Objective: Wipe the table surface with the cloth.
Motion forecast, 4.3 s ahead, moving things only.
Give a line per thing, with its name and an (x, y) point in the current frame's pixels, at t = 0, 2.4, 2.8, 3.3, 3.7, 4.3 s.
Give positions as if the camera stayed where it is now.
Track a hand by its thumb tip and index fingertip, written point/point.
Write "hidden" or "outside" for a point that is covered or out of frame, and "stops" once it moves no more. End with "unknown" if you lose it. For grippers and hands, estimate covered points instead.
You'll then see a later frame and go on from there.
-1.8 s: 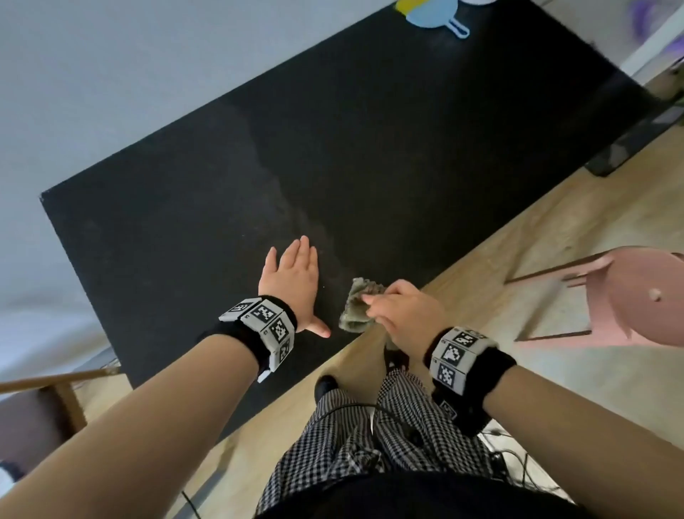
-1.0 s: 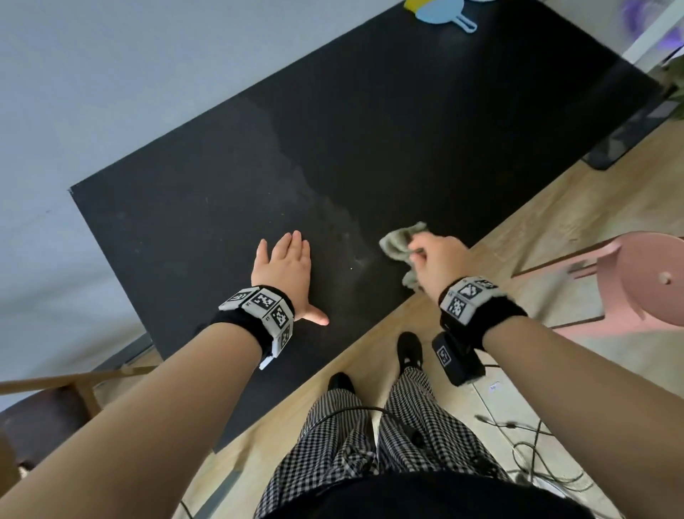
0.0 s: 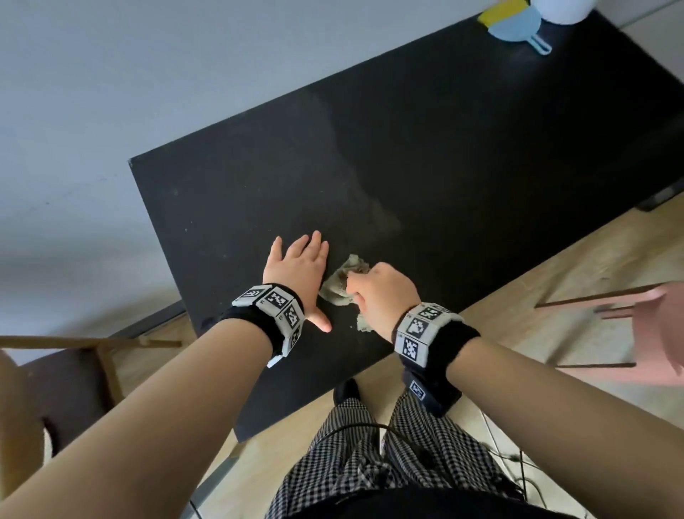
gray-green cleaning cloth: (343, 281) (300, 165) (315, 127) (287, 135) (265, 130) (243, 112)
left hand: (332, 328)/(324, 237) (290, 261)/(263, 182) (295, 248)/(264, 179) (266, 196)/(231, 135) stops
right hand: (355, 290)/(350, 284) (315, 169)/(307, 170) (329, 124)/(323, 123) (298, 132)/(296, 128) (276, 137)/(275, 136) (257, 114)/(254, 113)

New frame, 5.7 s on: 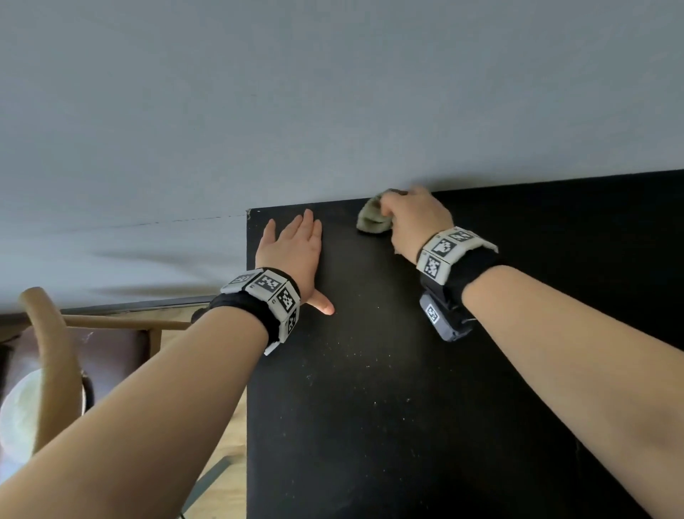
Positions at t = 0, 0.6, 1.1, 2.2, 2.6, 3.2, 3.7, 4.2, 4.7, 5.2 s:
gray-green cleaning cloth: (376, 214) (349, 261) (350, 315) (400, 289) (357, 429) (371, 454) (390, 378) (432, 385) outside outside
left hand: (335, 312)/(315, 217) (334, 311)/(316, 216) (333, 309)/(315, 216) (344, 438)/(314, 328) (339, 437)/(312, 330) (341, 443)/(311, 330) (340, 442)/(312, 331) outside/(348, 433) stops
right hand: (392, 227)/(385, 212) (366, 260)/(355, 257) (368, 321)/(350, 310) (419, 298)/(408, 291) (377, 429)/(362, 427) (390, 462)/(374, 458) (411, 389)/(398, 381) (452, 398)/(442, 388) outside outside

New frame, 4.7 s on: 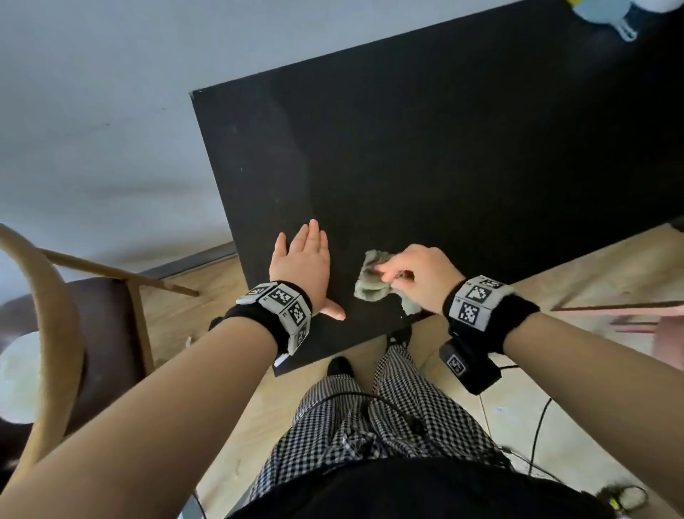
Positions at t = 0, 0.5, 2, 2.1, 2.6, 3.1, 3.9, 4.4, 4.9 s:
gray-green cleaning cloth: (374, 277) (366, 322) (338, 292) (358, 251) (285, 324) (263, 363) (290, 274) (268, 285) (286, 189)
left hand: (345, 316)/(321, 227) (345, 316)/(321, 226) (290, 337)/(273, 250) (286, 333)/(270, 247) (254, 339)/(269, 249) (249, 325)/(269, 250) (249, 299)/(253, 237) (235, 262)/(256, 237) (249, 206)/(245, 206)
right hand: (393, 280)/(381, 276) (383, 332)/(365, 316) (356, 301)/(343, 288) (372, 265)/(366, 249) (300, 334)/(291, 322) (281, 385)/(266, 366) (305, 278)/(297, 272) (280, 297)/(278, 287) (303, 192)/(295, 188)

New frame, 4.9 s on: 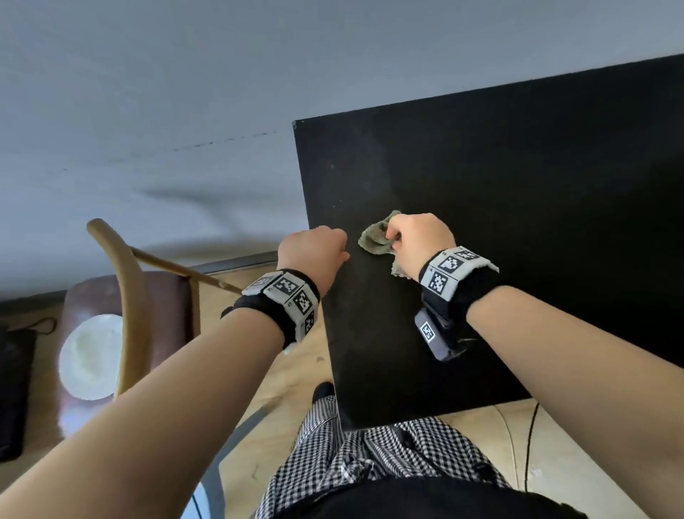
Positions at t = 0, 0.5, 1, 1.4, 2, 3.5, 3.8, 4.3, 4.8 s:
gray-green cleaning cloth: (378, 235) (372, 181) (361, 172) (333, 161) (297, 129) (295, 135) (315, 211) (331, 236) (325, 203)
left hand: (341, 249)/(336, 248) (346, 270)/(322, 205) (336, 237)/(313, 163) (332, 230)/(313, 158) (331, 229)/(313, 157) (334, 266)/(299, 198) (334, 265)/(291, 212) (333, 268)/(297, 191) (294, 265)/(313, 200)
right hand: (397, 242)/(387, 235) (392, 184)/(380, 181) (378, 169)/(365, 168) (347, 166)/(337, 163) (314, 124)/(305, 123) (316, 136)/(307, 135) (330, 209)/(322, 213) (347, 232)/(337, 235) (342, 204)/(334, 203)

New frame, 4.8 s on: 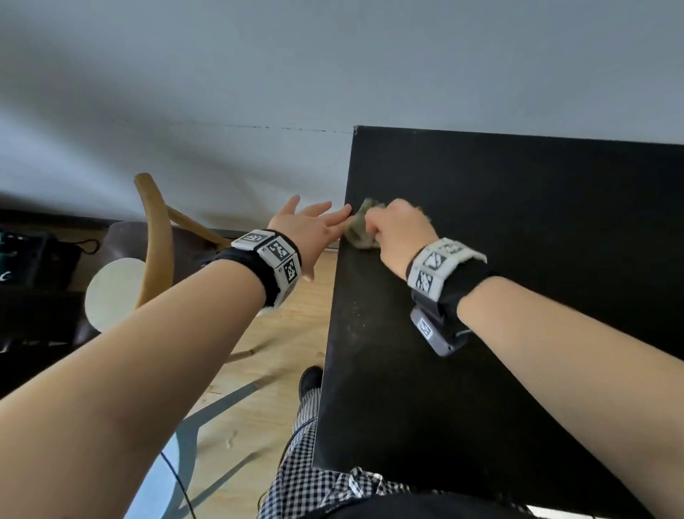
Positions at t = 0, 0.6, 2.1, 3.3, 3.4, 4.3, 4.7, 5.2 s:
gray-green cleaning cloth: (362, 226) (336, 274) (311, 408) (378, 384) (403, 364) (479, 386) (418, 413) (619, 430)
left hand: (312, 279)/(351, 217) (305, 228)/(354, 214) (317, 314)/(362, 295) (368, 306)/(402, 279) (366, 306)/(402, 278) (324, 409)/(394, 324) (372, 431)/(434, 359) (544, 473)/(584, 390)
right hand: (380, 232)/(371, 228) (356, 274)/(343, 274) (330, 417)/(315, 409) (391, 402)/(379, 396) (417, 378)/(408, 367) (476, 408)/(481, 395) (424, 432)/(421, 416) (631, 452)/(619, 434)

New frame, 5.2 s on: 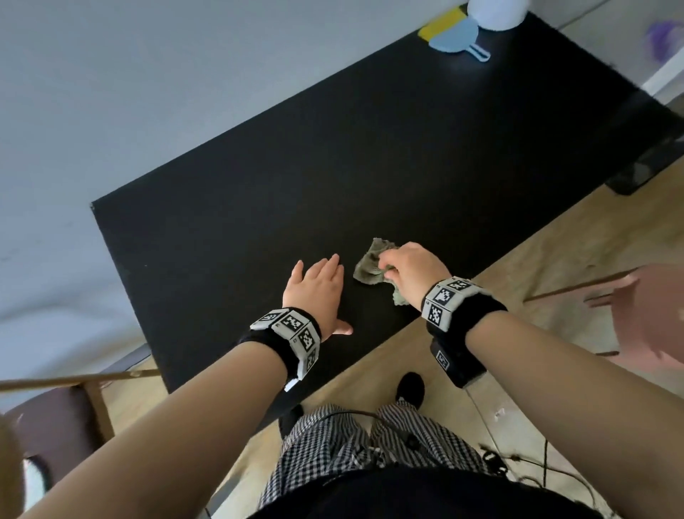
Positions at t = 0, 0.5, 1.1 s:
gray-green cleaning cloth: (374, 263) (437, 186) (499, 72)
left hand: (356, 326)/(343, 257) (424, 238)/(409, 191) (467, 130)/(448, 96)
right hand: (385, 270)/(380, 266) (453, 192)/(445, 192) (514, 76)/(504, 79)

